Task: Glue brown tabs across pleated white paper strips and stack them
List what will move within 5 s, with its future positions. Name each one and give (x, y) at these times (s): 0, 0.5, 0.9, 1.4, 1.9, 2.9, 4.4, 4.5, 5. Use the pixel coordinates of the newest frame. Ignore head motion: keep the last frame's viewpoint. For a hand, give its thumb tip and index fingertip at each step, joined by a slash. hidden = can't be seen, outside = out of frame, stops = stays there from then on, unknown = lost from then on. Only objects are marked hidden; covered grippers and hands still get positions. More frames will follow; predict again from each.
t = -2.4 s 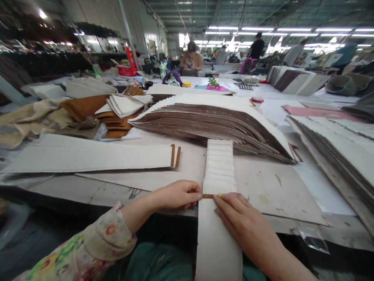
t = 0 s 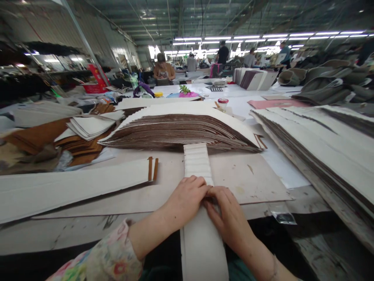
white strips with brown end tabs: (203, 245) (200, 250) (196, 244) (195, 247) (194, 238) (196, 253) outside outside (43, 198)
left hand: (204, 195)/(210, 195) (194, 197)/(197, 189) (194, 196)/(194, 196) (187, 199)/(189, 189) (186, 199)/(188, 196) (189, 217)/(184, 194) (13, 88)/(33, 95) (97, 123)/(99, 127) (165, 176)/(170, 170)
right hand: (210, 204)/(205, 198) (206, 201)/(200, 186) (202, 200)/(193, 190) (203, 199)/(192, 189) (201, 200)/(187, 194) (182, 192)/(191, 199) (198, 200)/(199, 205) (200, 203)/(199, 206) (203, 208)/(197, 208)

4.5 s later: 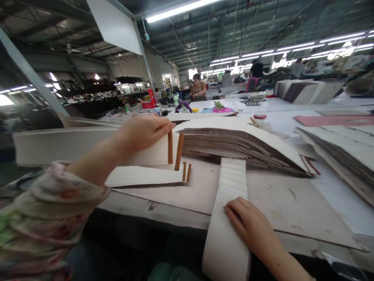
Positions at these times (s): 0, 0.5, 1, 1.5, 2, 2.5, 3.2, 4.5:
white strips with brown end tabs: (82, 145) (128, 173) (132, 174) stops
white strips with brown end tabs: (226, 246) (226, 246) (229, 247) (228, 250) (227, 249) (225, 244) (227, 250) (230, 253)
left hand: (166, 131)/(164, 134) (198, 178)/(202, 174) (230, 208)/(227, 190) (231, 211)/(226, 187) (233, 214)/(224, 186) (216, 199)/(215, 186) (227, 208)/(231, 203) (232, 209)/(236, 208)
right hand: (229, 209)/(227, 213) (232, 215)/(225, 214) (248, 213)/(246, 201) (242, 210)/(244, 203) (239, 214)/(238, 211) (239, 216)/(233, 209) (241, 221)/(237, 210) (242, 214)/(240, 198)

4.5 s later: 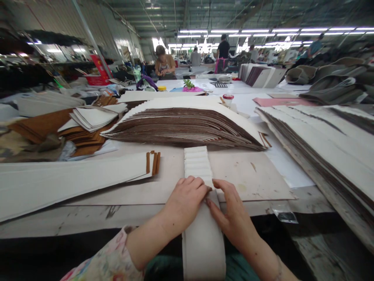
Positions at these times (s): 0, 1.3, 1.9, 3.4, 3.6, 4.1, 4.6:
left hand: (205, 196)/(209, 193) (186, 203)/(187, 191) (178, 194)/(184, 194) (190, 181)/(189, 180) (190, 180)/(190, 177) (201, 184)/(201, 179) (204, 184)/(214, 179)
right hand: (214, 200)/(212, 184) (198, 200)/(191, 192) (201, 203)/(187, 195) (205, 206)/(197, 196) (205, 205)/(197, 195) stops

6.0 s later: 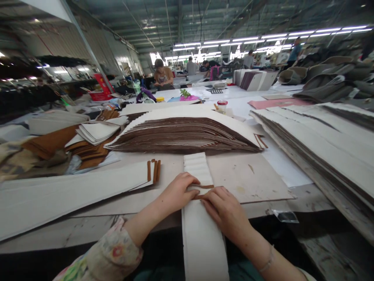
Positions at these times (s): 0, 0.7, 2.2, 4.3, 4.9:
white strips with brown end tabs: (203, 244) (210, 243) (211, 241) outside (78, 185)
left hand: (197, 192)/(200, 187) (196, 190)/(196, 192) (185, 204)/(187, 195) (118, 132)/(122, 132) (185, 183)/(188, 172)
right hand: (205, 201)/(204, 202) (198, 196)/(199, 191) (199, 198)/(192, 193) (199, 206)/(191, 206) (196, 217)/(192, 218)

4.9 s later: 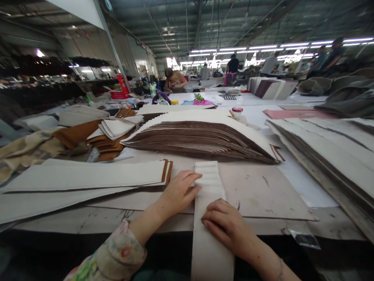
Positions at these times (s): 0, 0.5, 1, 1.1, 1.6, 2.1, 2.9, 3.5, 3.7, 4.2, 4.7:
white strips with brown end tabs: (211, 250) (214, 244) (210, 242) (210, 242) (211, 244) (210, 248) (213, 251) (213, 248) (213, 248) (218, 250) (216, 248)
right hand: (207, 224)/(202, 225) (223, 205)/(224, 193) (220, 209)/(216, 206) (219, 207)/(215, 203) (215, 204)/(212, 202) (218, 212)/(214, 210) (219, 211)/(216, 212) (218, 210)/(219, 209) (218, 210)/(221, 208) (221, 209)/(221, 196) (216, 206)/(210, 196)

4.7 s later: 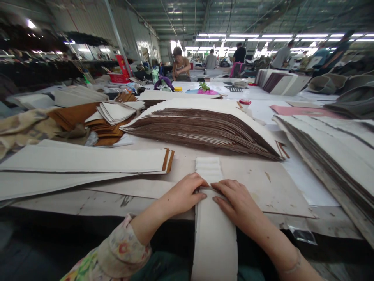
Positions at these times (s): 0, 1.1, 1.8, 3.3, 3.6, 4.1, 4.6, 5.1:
left hand: (205, 196)/(209, 190) (203, 204)/(203, 197) (204, 200)/(203, 189) (209, 194)/(210, 181) (209, 197)/(209, 183) (217, 193)/(219, 180) (221, 195)/(224, 183) (221, 196)/(223, 186)
right hand: (217, 197)/(211, 188) (216, 207)/(213, 194) (223, 193)/(221, 188) (220, 195)/(223, 173) (222, 200)/(226, 178) (221, 200)/(219, 194) (221, 200)/(222, 194) (220, 201)/(222, 194)

